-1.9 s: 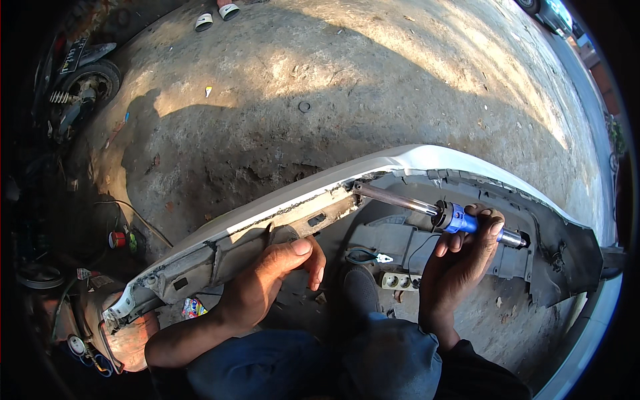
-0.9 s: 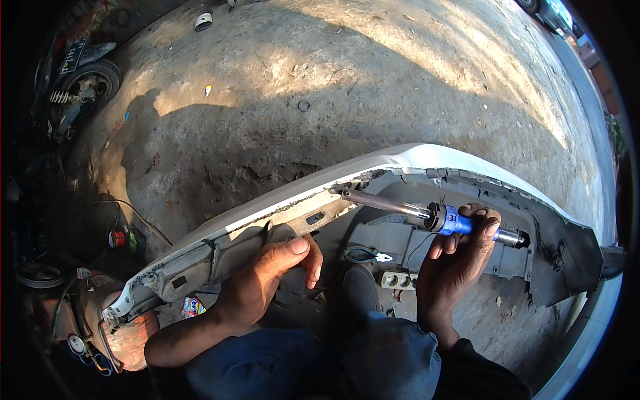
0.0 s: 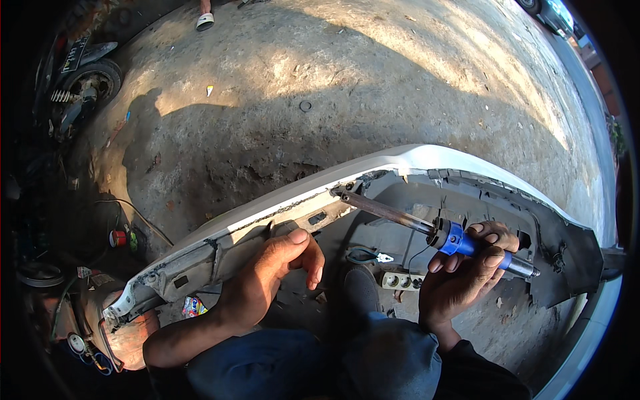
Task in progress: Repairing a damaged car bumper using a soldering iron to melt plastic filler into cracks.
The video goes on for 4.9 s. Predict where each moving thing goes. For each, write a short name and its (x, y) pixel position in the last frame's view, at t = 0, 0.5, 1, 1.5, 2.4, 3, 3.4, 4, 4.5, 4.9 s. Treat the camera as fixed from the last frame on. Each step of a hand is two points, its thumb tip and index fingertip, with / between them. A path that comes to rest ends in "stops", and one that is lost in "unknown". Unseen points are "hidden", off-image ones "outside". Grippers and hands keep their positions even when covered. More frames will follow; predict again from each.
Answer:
blue-handled soldering iron: (448, 236) (448, 235) (447, 234) (448, 236) (448, 235) (448, 236) (448, 235) (448, 236) (454, 229) (444, 220)
left hand: (296, 232)/(326, 247) (296, 234)/(330, 226) (296, 235)/(328, 225) (296, 235)/(327, 221) (297, 235)/(327, 226) (295, 230)/(317, 268) (296, 230)/(316, 269) (297, 234)/(324, 238) (296, 231)/(314, 269) (294, 230)/(314, 270)
right hand: (501, 256)/(487, 236) (500, 253)/(487, 235) (501, 251)/(486, 236) (501, 253)/(485, 236) (501, 253)/(486, 235) (501, 253)/(485, 236) (501, 253)/(486, 236) (500, 254)/(486, 236) (511, 243)/(492, 229) (499, 226)/(480, 219)

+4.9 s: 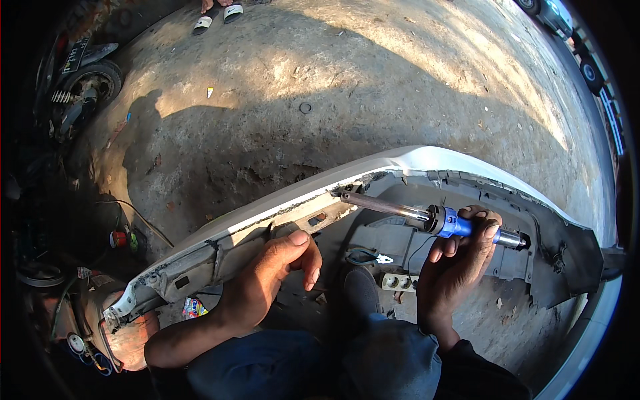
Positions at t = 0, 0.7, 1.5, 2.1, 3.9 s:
left hand: (295, 231)/(314, 270) (295, 231)/(313, 269) (297, 234)/(324, 237) (299, 236)/(328, 238) (300, 234)/(318, 264)

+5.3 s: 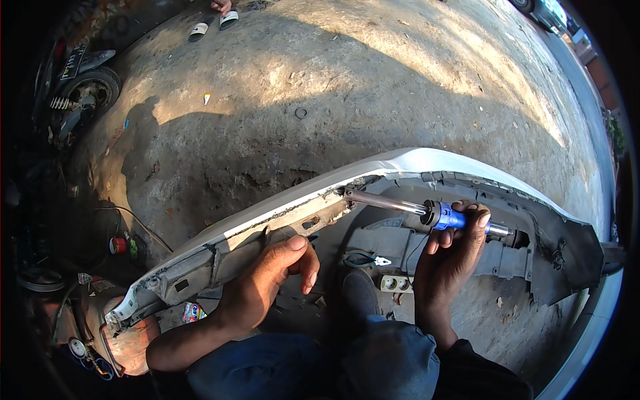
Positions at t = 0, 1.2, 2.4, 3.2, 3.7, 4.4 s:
left hand: (295, 238)/(320, 258) (296, 237)/(316, 267) (296, 236)/(314, 272) (296, 237)/(321, 260) (294, 238)/(320, 255) (294, 237)/(313, 270)

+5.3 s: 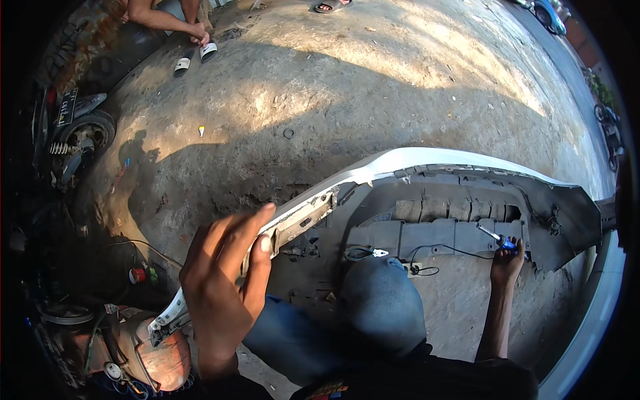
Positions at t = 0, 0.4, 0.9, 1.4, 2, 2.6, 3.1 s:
blue-handled soldering iron: (504, 242) (501, 267) (493, 267) (489, 272) (478, 303) (467, 304) (459, 311)
white car bumper: (378, 176) (355, 184) (316, 195) (314, 197) (325, 192) (327, 189) (330, 187)
left hand: (261, 239)/(265, 210) (333, 235)/(326, 186) (310, 263)/(306, 215) (310, 248)/(314, 204) (322, 307)/(333, 293) (260, 256)/(278, 273) (261, 260)/(284, 268)
right hand: (522, 239)/(515, 239) (515, 273)/(507, 268) (506, 275)/(496, 275) (502, 277)/(491, 280) (480, 287)/(481, 298) (472, 288)/(473, 298) (460, 297)/(465, 302)

